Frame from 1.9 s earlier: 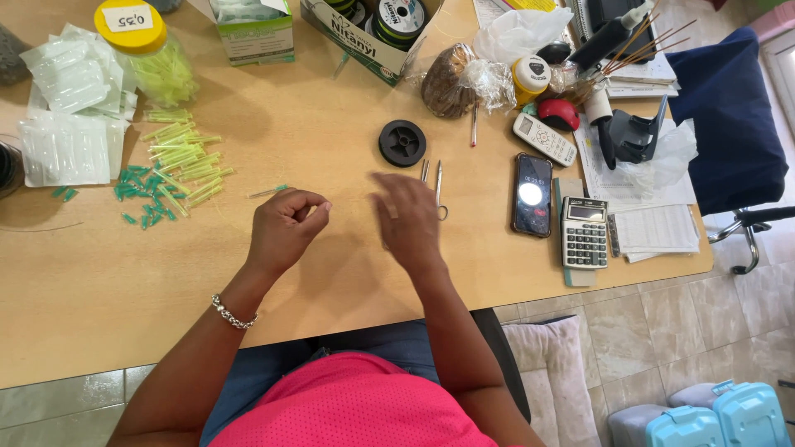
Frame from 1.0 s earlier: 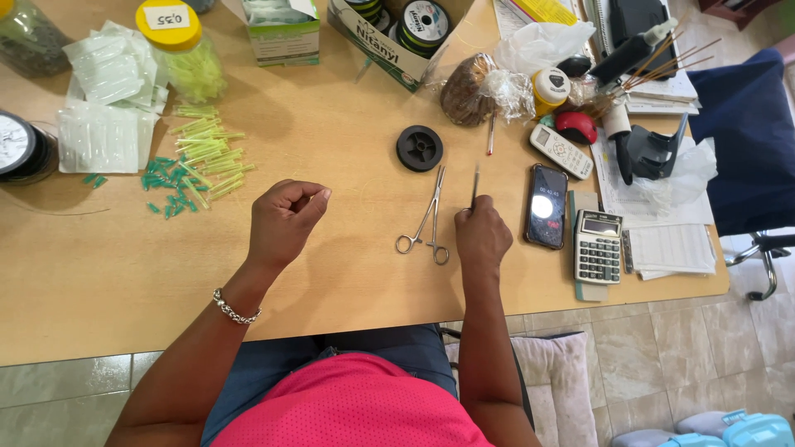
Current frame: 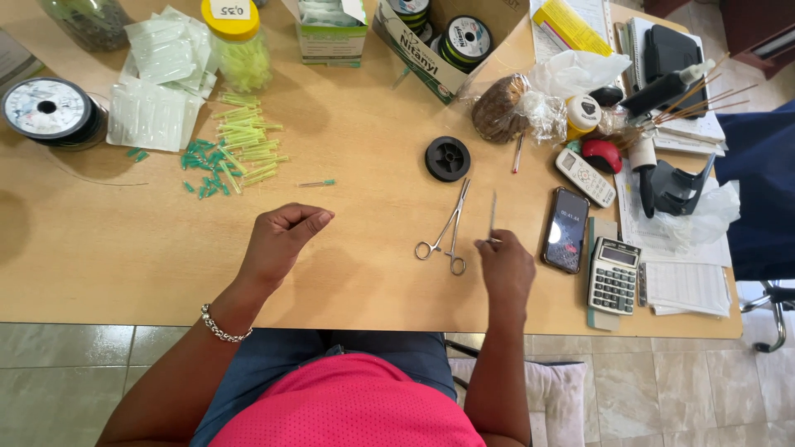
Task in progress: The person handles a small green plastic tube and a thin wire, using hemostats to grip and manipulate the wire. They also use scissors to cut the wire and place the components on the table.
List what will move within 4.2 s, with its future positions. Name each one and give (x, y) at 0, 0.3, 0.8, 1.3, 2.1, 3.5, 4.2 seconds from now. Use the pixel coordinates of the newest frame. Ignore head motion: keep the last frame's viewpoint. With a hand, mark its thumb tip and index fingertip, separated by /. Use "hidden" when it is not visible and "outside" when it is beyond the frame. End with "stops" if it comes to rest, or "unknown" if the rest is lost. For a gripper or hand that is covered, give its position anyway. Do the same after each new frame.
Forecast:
needle with green plastic hub: (325, 183) (325, 183) (325, 183) (325, 183) (346, 170) (347, 177) (311, 150)
thin yellow-green line: (334, 215) (337, 230) (340, 242) (346, 212) (352, 173) (349, 178) (352, 180)
left hand: (330, 213)/(333, 214) (330, 228)/(333, 230) (342, 241)/(344, 244) (307, 156)/(283, 115) (347, 173)/(343, 170) (349, 181)/(347, 174) (319, 154)/(316, 141)
right hand: (476, 244)/(488, 238) (477, 240)/(484, 240) (340, 246)/(341, 237) (534, 170)/(537, 175) (355, 171)/(359, 161) (352, 180)/(352, 175) (355, 176)/(355, 178)

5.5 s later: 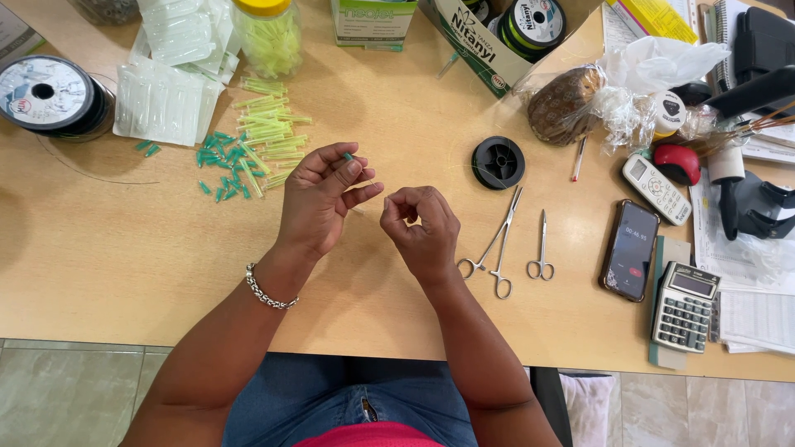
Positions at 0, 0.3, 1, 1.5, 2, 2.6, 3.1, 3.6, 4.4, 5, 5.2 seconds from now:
needle with green plastic hub: (348, 158) (350, 157) (354, 163) (332, 147) (358, 162) (362, 166) (391, 202) (386, 191) (391, 202) stops
thin yellow-green line: (384, 200) (384, 201) (374, 201) (376, 198) (376, 192) (376, 198) (418, 184) (410, 165) (396, 182) stops
left hand: (358, 162)/(354, 147) (360, 163)/(356, 149) (365, 167)/(361, 152) (344, 153)/(336, 133) (368, 169)/(345, 134) (369, 172)/(344, 132) (394, 212)/(390, 178) (387, 202)/(388, 187) (394, 210)/(394, 197) stops
right hand: (393, 196)/(394, 201) (392, 196)/(392, 202) (383, 198)/(407, 194) (381, 197)/(395, 190) (372, 203)/(398, 186) (374, 211)/(384, 200) (454, 172)/(449, 172) (468, 165)/(466, 160) (417, 182)/(416, 167) (399, 190)/(399, 183) (401, 186)/(401, 187)

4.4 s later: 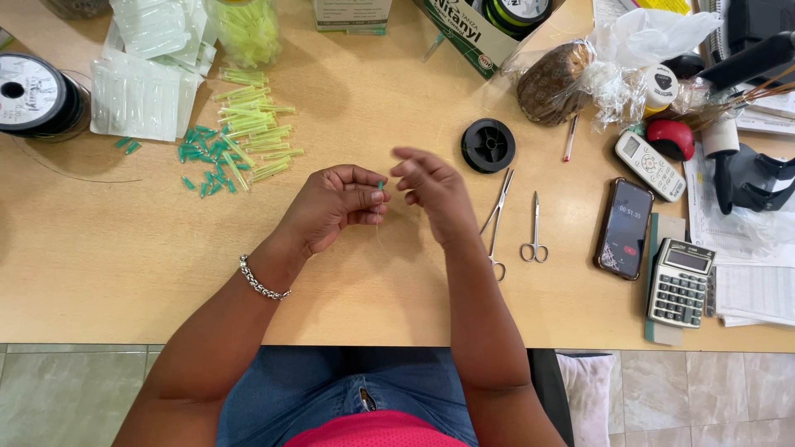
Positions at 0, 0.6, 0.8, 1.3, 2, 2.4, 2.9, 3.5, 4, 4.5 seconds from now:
long steel hemostat: (496, 222) (496, 222) (496, 222) (496, 222) (496, 222) (500, 226) (489, 260) (470, 261) (370, 264) (313, 176)
needle with green plastic hub: (380, 187) (381, 188) (382, 187) (384, 191) (362, 165) (309, 136) (332, 141) (338, 142) (326, 131) (319, 123)
thin yellow-green line: (384, 168) (382, 175) (386, 174) (389, 172) (368, 157) (301, 90) (304, 118) (311, 114) (291, 103) (290, 95)
left hand: (383, 196)/(382, 183) (384, 196)/(383, 185) (384, 197)/(383, 186) (385, 201)/(384, 189) (364, 175)/(362, 161) (311, 134)/(307, 127) (324, 140)/(318, 136) (333, 143)/(323, 139) (319, 133)/(309, 129) (311, 126)/(306, 124)
right hand: (406, 166)/(404, 152) (388, 175)/(387, 168) (389, 171)/(390, 172) (393, 169)/(393, 171) (387, 176)/(387, 163) (446, 247)/(472, 236) (479, 290)/(508, 269) (476, 300)/(498, 280) (376, 301)/(382, 270) (332, 260)/(346, 248)

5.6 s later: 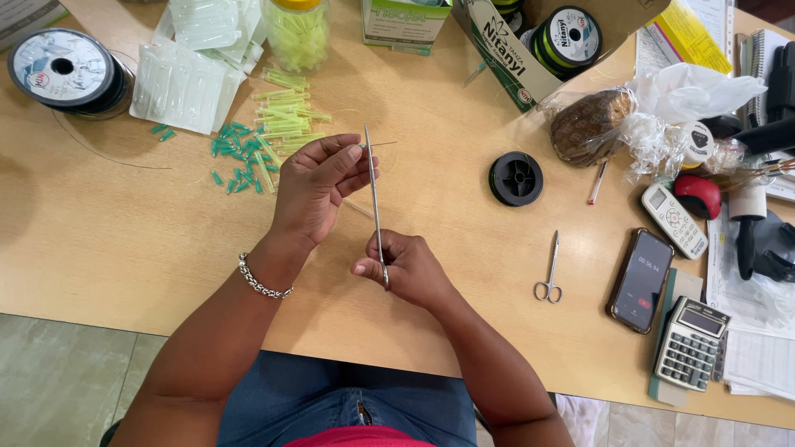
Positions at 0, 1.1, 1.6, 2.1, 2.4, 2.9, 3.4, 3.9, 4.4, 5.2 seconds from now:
long steel hemostat: (375, 209) (375, 209) (401, 218) (461, 177) (451, 168) (431, 167) (435, 175) stops
needle with green plastic hub: (363, 147) (364, 152) (344, 133) (366, 149) (370, 153) (393, 177) (418, 209) (404, 194) (164, 70) (482, 163)
thin yellow-green line: (338, 114) (340, 114) (320, 115) (343, 129) (348, 133) (367, 157) (388, 185) (465, 193) (523, 168) (537, 175)
left hand: (360, 148)/(357, 144) (360, 152)/(362, 155) (338, 134)/(346, 133) (358, 148)/(362, 142) (362, 152)/(367, 148) (384, 173)/(393, 176) (414, 207)/(417, 214) (399, 191)/(398, 198) (155, 72)/(164, 69) (375, 156)/(370, 143)
right hand: (353, 266)/(374, 266) (352, 269)/(381, 266) (379, 290)/(393, 255) (429, 233)/(455, 219) (440, 220)/(463, 200) (431, 209)/(446, 191) (416, 214)/(422, 204) (537, 194)/(536, 195) (645, 204)/(645, 197) (598, 187)/(596, 187)

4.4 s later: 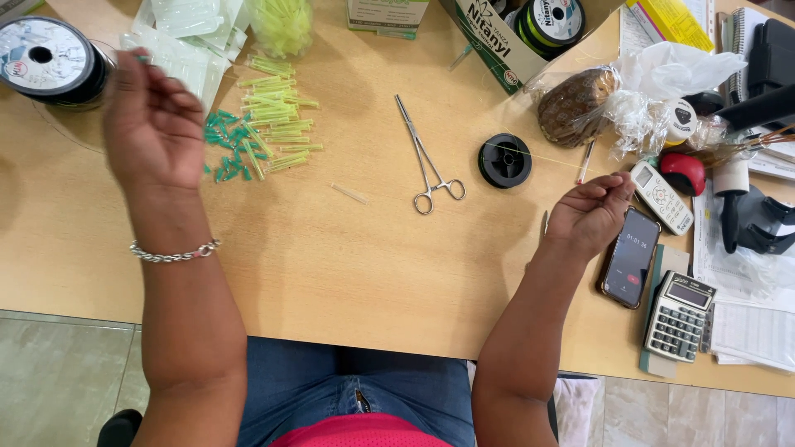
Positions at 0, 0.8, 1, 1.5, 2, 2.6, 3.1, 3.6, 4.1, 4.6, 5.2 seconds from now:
needle with green plastic hub: (143, 58) (470, 147) (471, 143) (469, 147) hidden hidden hidden hidden hidden hidden hidden
thin yellow-green line: (509, 149) (525, 157) (534, 158) (537, 158) (506, 166) (496, 173) (483, 170) (428, 188) (412, 189) (403, 187) (398, 189)
left hand: (133, 60)/(143, 58) (362, 142)/(357, 129) (411, 136)/(411, 137) (469, 139)/(471, 138) (488, 159)/(478, 161) (460, 175)/(453, 175) (218, 130)/(213, 114) (425, 182)/(419, 193) (402, 184)/(394, 194) (389, 179)/(388, 177) (390, 191)/(392, 189)
right hand: (631, 183)/(631, 176) (584, 166)/(582, 166) (618, 174)/(618, 173) (616, 173)/(615, 173) (560, 164)/(555, 164) (540, 161)/(536, 161) (493, 166)/(493, 168) (425, 186)/(436, 198) (418, 182)/(426, 195) (421, 195)/(418, 191) (415, 174)/(405, 171)

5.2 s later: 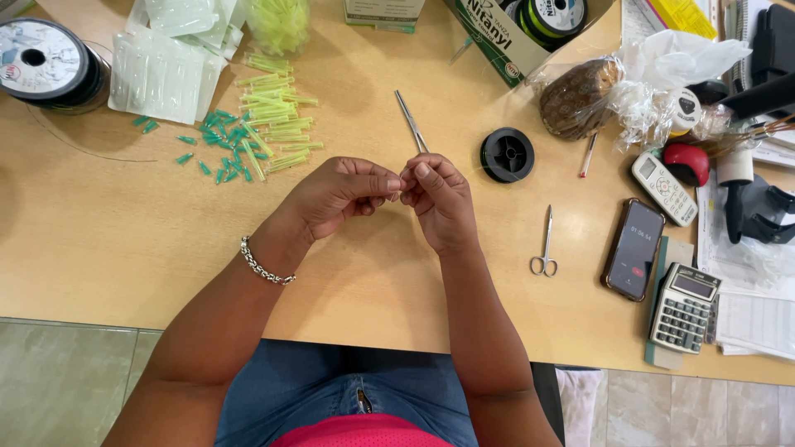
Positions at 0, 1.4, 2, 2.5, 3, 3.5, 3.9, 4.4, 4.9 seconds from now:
long steel hemostat: (416, 134) (416, 134) (416, 134) (416, 134) (416, 134) (416, 134) (422, 153) (436, 190) (420, 240)
thin yellow-green line: (404, 183) (400, 193) (401, 193) (400, 194) (400, 191) (386, 163) (340, 84) (357, 90) (364, 109)
left hand: (396, 185)/(397, 183) (396, 200)/(396, 189) (394, 201)/(394, 190) (395, 200)/(395, 189) (399, 199)/(398, 189) (387, 166)/(385, 159) (342, 116)/(343, 111) (357, 127)/(357, 122) (364, 135)/(365, 131)
right hand: (420, 167)/(410, 164) (409, 176)/(403, 178) (404, 179)/(403, 183) (406, 178)/(401, 181) (407, 178)/(403, 185) (420, 178)/(422, 165) (432, 209)/(454, 177) (452, 244)/(467, 228) (442, 339)/(401, 292)

